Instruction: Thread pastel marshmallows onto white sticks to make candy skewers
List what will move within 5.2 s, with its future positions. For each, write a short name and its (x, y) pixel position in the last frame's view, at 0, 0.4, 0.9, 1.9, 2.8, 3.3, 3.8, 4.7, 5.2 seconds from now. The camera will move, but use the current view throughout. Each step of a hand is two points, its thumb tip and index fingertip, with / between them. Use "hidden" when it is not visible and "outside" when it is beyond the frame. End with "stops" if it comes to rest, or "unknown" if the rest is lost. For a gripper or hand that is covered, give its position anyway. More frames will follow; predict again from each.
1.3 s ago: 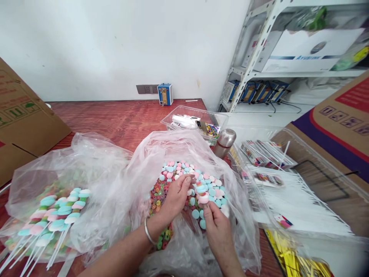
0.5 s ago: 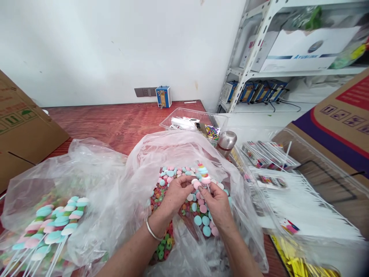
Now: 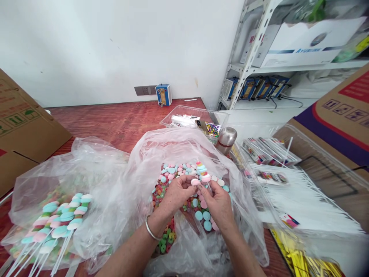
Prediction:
pink and blue marshmallow skewer: (203, 173) (197, 198) (198, 198) (190, 195) (61, 219) (63, 219) (49, 206) hidden hidden
plastic bag of marshmallows and candy rings: (187, 195) (187, 195) (187, 195) (187, 195) (187, 195) (187, 195) (187, 195) (188, 199) (190, 207)
pink marshmallow: (195, 182) (188, 176) (192, 178) (187, 181) (56, 212) (66, 211) (49, 200) hidden hidden
left hand: (201, 186)/(199, 180) (191, 181)/(191, 174) (194, 183)/(193, 175) (184, 178)/(191, 171) (87, 207)/(71, 195) (80, 209)/(68, 204) (72, 195)/(55, 199) (173, 222)/(180, 221) (178, 232)/(184, 233)
right hand: (202, 185)/(200, 187) (202, 209)/(198, 219) (203, 208)/(198, 224) (195, 211)/(191, 214) (184, 240)/(181, 223) (181, 263)/(175, 253) outside (197, 256)/(190, 248) (226, 266)/(211, 256)

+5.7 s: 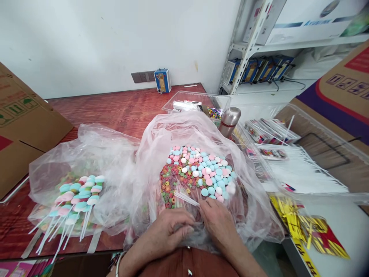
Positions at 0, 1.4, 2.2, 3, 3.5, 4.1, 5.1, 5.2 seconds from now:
blue and white marshmallow skewer: hidden hidden (202, 171) (196, 177) (197, 182) (189, 188) (184, 196) (183, 196)
plastic bag of marshmallows and candy rings: (197, 183) (197, 176) stops
blue and white marshmallow: hidden (188, 171) (191, 170) (191, 167) (197, 182) (189, 188) (184, 196) (183, 196)
left hand: (191, 227)/(198, 228) (191, 173)/(189, 168) (194, 171)/(193, 165) (193, 168)/(190, 164) (195, 183)/(197, 177) (162, 186)/(167, 185) (153, 199)/(156, 199) (157, 201)/(159, 202)
right hand: (203, 207)/(199, 208) (199, 175)/(195, 174) (200, 175)/(196, 176) (200, 185)/(195, 198) (197, 187)/(193, 198) (199, 197)/(197, 203) (194, 204)/(195, 211) (193, 204)/(194, 211)

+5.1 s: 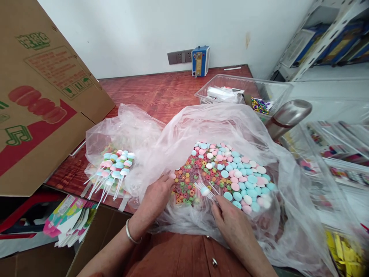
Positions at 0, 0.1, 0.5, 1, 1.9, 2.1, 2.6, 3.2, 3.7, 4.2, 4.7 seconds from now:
blue and white marshmallow skewer: (205, 192) (203, 191) (197, 197) (198, 195) (203, 196) (204, 195) (206, 189) (220, 185) (219, 161) (238, 164) (235, 169)
blue and white marshmallow: (205, 192) (203, 191) (197, 197) (198, 195) (203, 196) (204, 195) (206, 189) (219, 185) (229, 175) (240, 164) (235, 169)
left hand: (173, 185)/(176, 186) (176, 188)/(178, 190) (178, 187)/(180, 188) (190, 188)/(189, 186) (191, 184)/(188, 185) (194, 183)/(189, 184) (202, 181)/(198, 176) (221, 180)/(215, 174) (207, 167)/(213, 166) (220, 170)/(220, 168) (226, 178)/(226, 173)
right hand: (215, 203)/(214, 210) (213, 203)/(213, 210) (209, 207)/(205, 211) (209, 206)/(205, 212) (214, 207)/(212, 217) (214, 207)/(212, 216) (218, 207)/(207, 202) (225, 196)/(215, 194) (223, 170)/(220, 168) (232, 170)/(229, 173) (229, 175)/(228, 182)

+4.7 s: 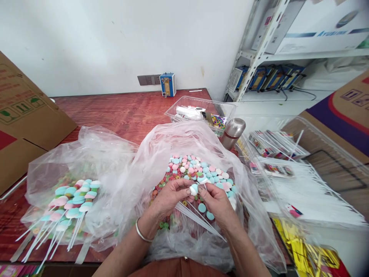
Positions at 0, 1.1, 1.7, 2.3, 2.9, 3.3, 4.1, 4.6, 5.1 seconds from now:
blue and white marshmallow skewer: (202, 180) (199, 200) (198, 203) (196, 198) (197, 194) (189, 197) (194, 197) (195, 194) (192, 192)
blue and white marshmallow: (202, 180) (199, 201) (198, 203) (196, 201) (200, 198) (192, 201) (197, 202) (198, 200) (194, 197)
blue and white marshmallow: (194, 189) (184, 179) (188, 181) (192, 186) (195, 188) (185, 192) (191, 192) (192, 189) (189, 186)
left hand: (194, 191)/(196, 186) (188, 180)/(185, 176) (191, 185)/(190, 176) (190, 191)/(196, 183) (163, 183)/(168, 178) (178, 185)/(177, 184) (177, 179)/(181, 178) (188, 182)/(185, 183) (189, 177)/(190, 180)
right hand: (198, 187)/(199, 194) (200, 211)/(199, 222) (201, 209)/(194, 216) (198, 207)/(192, 213) (204, 205)/(207, 217) (199, 207)/(197, 216) (203, 210)/(198, 215) (203, 206)/(200, 214) (203, 210)/(194, 201)

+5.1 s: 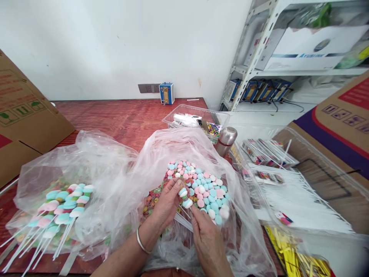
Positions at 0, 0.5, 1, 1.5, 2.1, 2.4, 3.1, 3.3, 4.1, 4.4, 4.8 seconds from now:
blue and white marshmallow skewer: (185, 198) (189, 202) (187, 166) (196, 174) (195, 181) (198, 180) (192, 197) (191, 198) (190, 197) (185, 192) (184, 192)
blue and white marshmallow: (187, 203) (191, 207) (195, 191) (198, 177) (198, 185) (200, 184) (194, 204) (194, 205) (192, 205) (187, 202) (186, 202)
blue and white marshmallow: (183, 192) (188, 199) (191, 183) (194, 171) (194, 178) (197, 177) (190, 193) (190, 193) (190, 194) (185, 191) (184, 191)
pink and white marshmallow: hidden hidden hidden (189, 185) (191, 191) (192, 189) (183, 179) (183, 179) (187, 182) (183, 178) (181, 180)
left hand: (182, 182)/(184, 186) (187, 186)/(195, 199) (187, 176)/(192, 177) (191, 187)/(189, 183) (192, 191)/(191, 191) (194, 191)/(193, 180) (185, 180)/(181, 176) (185, 180)/(181, 177) (188, 184)/(188, 179) (180, 173)/(181, 175) (181, 176)/(184, 170)
right hand: (196, 217)/(188, 207) (195, 212)/(189, 219) (196, 173)/(192, 175) (196, 183)/(198, 191) (198, 190)/(200, 198) (196, 189)/(198, 196) (194, 208)/(191, 222) (194, 209)/(190, 222) (190, 208)/(185, 215) (186, 205)/(180, 216) (185, 205)/(178, 204)

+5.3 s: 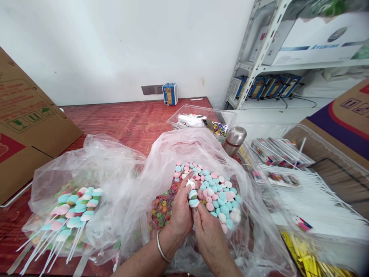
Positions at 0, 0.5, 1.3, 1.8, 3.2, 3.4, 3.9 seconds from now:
blue and white marshmallow skewer: (193, 195) (62, 198) hidden hidden hidden hidden hidden
white stick: hidden hidden (195, 214) (229, 241) (221, 194) (223, 187) (225, 189)
pink and white marshmallow: (191, 184) (64, 190) hidden hidden hidden hidden hidden
left hand: (191, 184)/(192, 173) (87, 189)/(72, 177) (179, 207)/(185, 202) (203, 218)/(207, 232) (205, 190)/(202, 190) (206, 191)/(202, 182) (208, 196)/(206, 190)
right hand: (194, 206)/(187, 207) (204, 227)/(203, 229) (206, 228)/(200, 231) (226, 237)/(215, 226) (209, 192)/(210, 194) stops

